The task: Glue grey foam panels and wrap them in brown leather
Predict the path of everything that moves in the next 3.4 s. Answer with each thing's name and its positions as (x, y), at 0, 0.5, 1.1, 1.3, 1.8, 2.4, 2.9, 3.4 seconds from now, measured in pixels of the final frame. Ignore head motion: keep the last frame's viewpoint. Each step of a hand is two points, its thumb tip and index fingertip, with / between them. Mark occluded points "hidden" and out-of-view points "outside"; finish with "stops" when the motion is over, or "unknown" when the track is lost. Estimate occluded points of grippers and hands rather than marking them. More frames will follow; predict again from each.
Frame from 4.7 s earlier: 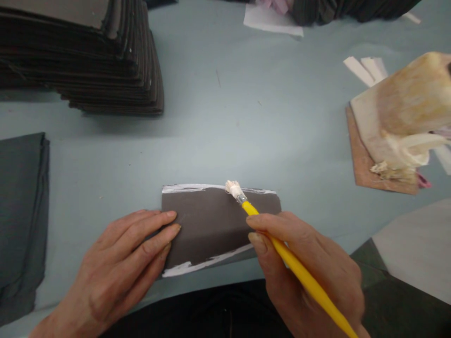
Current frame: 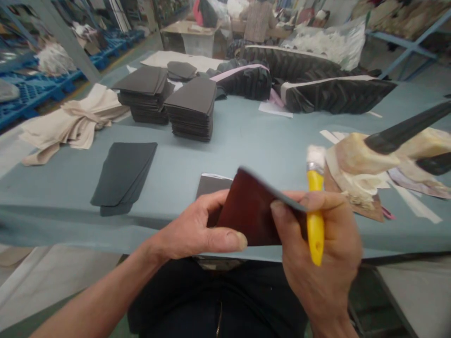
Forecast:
yellow-handled glue brush: (316, 200) (365, 235) (371, 242) (367, 236) (335, 218) (297, 195) stops
brown leather piece with dark backing: (255, 210) (299, 240) (293, 260) (292, 255) (262, 230) (240, 195) stops
left hand: (255, 247)/(263, 213) (262, 261)/(261, 268) (227, 279)/(248, 269) (230, 269)/(250, 254) (220, 226)/(225, 224) (207, 191)/(193, 198) (207, 193)/(193, 199) (207, 196)/(195, 200)
right hand: (279, 203)/(295, 214) (313, 227)/(345, 232) (327, 244)/(359, 259) (326, 236)/(354, 249) (299, 222)/(322, 232) (273, 200)/(285, 203) stops

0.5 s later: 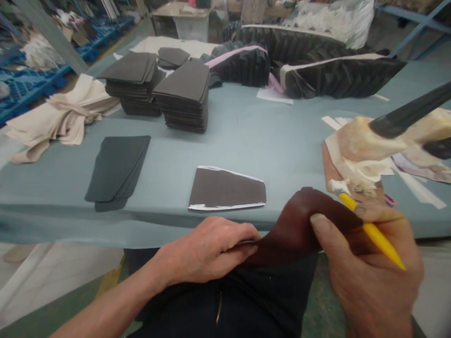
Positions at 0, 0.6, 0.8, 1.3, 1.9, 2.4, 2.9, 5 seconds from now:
yellow-handled glue brush: (365, 223) (371, 231) (367, 224) (334, 207) (295, 185) (293, 185) (293, 185) hidden
brown leather piece with dark backing: (296, 230) (289, 251) (289, 245) (257, 221) (236, 187) stops
left hand: (257, 253)/(256, 259) (222, 271)/(244, 260) (225, 260)/(247, 245) (214, 219)/(220, 217) (202, 184)/(189, 191) (202, 186)/(188, 193) (202, 189)/(191, 193) (195, 191)/(190, 193)
right hand: (310, 216)/(344, 220) (325, 233)/(358, 248) (325, 225)/(353, 238) (297, 212)/(320, 222) (270, 191)/(284, 194) stops

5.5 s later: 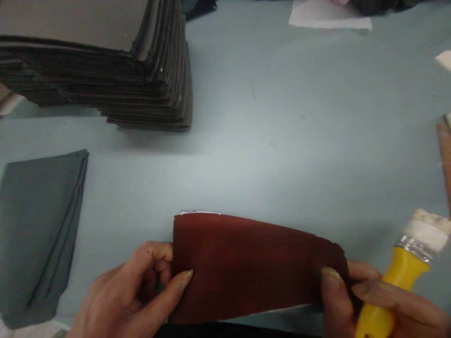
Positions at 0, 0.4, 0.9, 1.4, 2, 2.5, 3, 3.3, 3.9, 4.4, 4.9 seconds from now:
yellow-handled glue brush: (398, 278) (411, 281) (408, 260) (395, 254) (393, 254) (395, 251) (397, 253) (398, 256) (397, 253) (391, 249) (414, 260)
brown leather piece with dark backing: (254, 267) (246, 258) (248, 265) (248, 267) (251, 265) (246, 263) (247, 265) (247, 267) (251, 264) (253, 261) (256, 266)
right hand: (306, 265)/(339, 304) (329, 264)/(356, 290) (327, 265)/(348, 269) (324, 262)/(345, 267) (326, 266)/(343, 266) (320, 262)/(342, 264) (323, 265)/(341, 266) (325, 268)/(341, 267) (321, 267)/(340, 268) (314, 263)/(333, 262) (319, 272)/(339, 263)

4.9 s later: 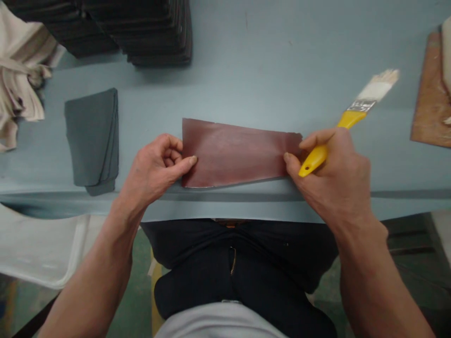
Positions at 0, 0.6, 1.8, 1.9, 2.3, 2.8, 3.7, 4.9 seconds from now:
yellow-handled glue brush: (347, 123) (370, 130) (254, 153) (253, 152) (255, 150) (257, 149) (255, 149) (253, 145)
brown leather piece with dark backing: (240, 155) (241, 154) (230, 155) stops
right hand: (287, 158)/(301, 148) (303, 158)/(322, 154) (222, 186)/(222, 185) (221, 185)/(220, 185) (223, 183)/(220, 184) (222, 183)/(220, 181) (222, 180)/(218, 181) (224, 178)/(220, 177)

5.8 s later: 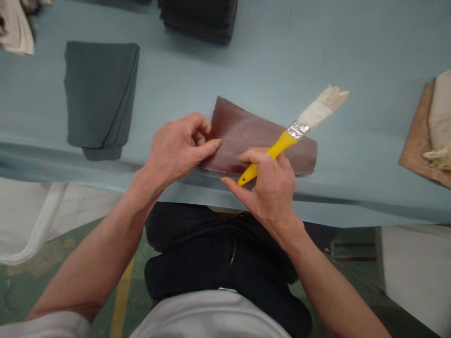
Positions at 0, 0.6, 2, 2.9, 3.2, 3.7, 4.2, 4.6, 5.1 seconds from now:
yellow-handled glue brush: (288, 139) (286, 135) (297, 139) (296, 141) (296, 140) (298, 141) (298, 140) (299, 141) (332, 155)
left hand: (218, 145)/(206, 142) (218, 144)/(206, 142) (230, 149)/(234, 130) (244, 152)/(239, 120) (243, 168)/(234, 126) (252, 175)/(241, 125) (258, 172)/(252, 131) (253, 177)/(249, 134) (251, 179)/(250, 135)
right hand: (226, 174)/(241, 159) (221, 161)/(241, 150) (261, 156)/(260, 155) (264, 157)/(258, 158) (265, 157)/(258, 158) (265, 157)/(262, 158) (265, 156)/(261, 157) (269, 154)/(266, 156) (292, 166)/(288, 167)

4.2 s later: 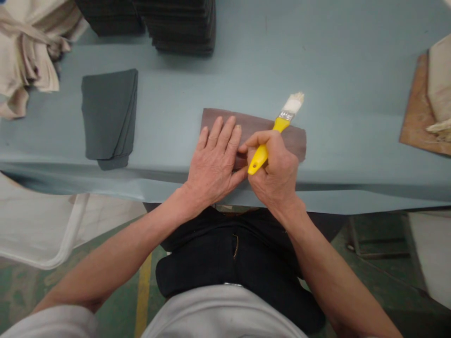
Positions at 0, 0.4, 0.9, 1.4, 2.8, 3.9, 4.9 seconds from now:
yellow-handled glue brush: (278, 130) (278, 130) (312, 139) (307, 137) (349, 154) (345, 151) (347, 147)
left hand: (250, 166)/(240, 128) (248, 171)/(238, 132) (247, 174)/(239, 132) (245, 179)/(250, 142) (250, 178)/(276, 154) (261, 178)/(289, 155) (278, 176)/(306, 155)
right hand: (251, 149)/(247, 150) (253, 146)/(250, 148) (279, 155)/(275, 156) (278, 157)/(270, 153) (305, 161)/(304, 160) (305, 161)/(302, 157) (311, 161)/(307, 155)

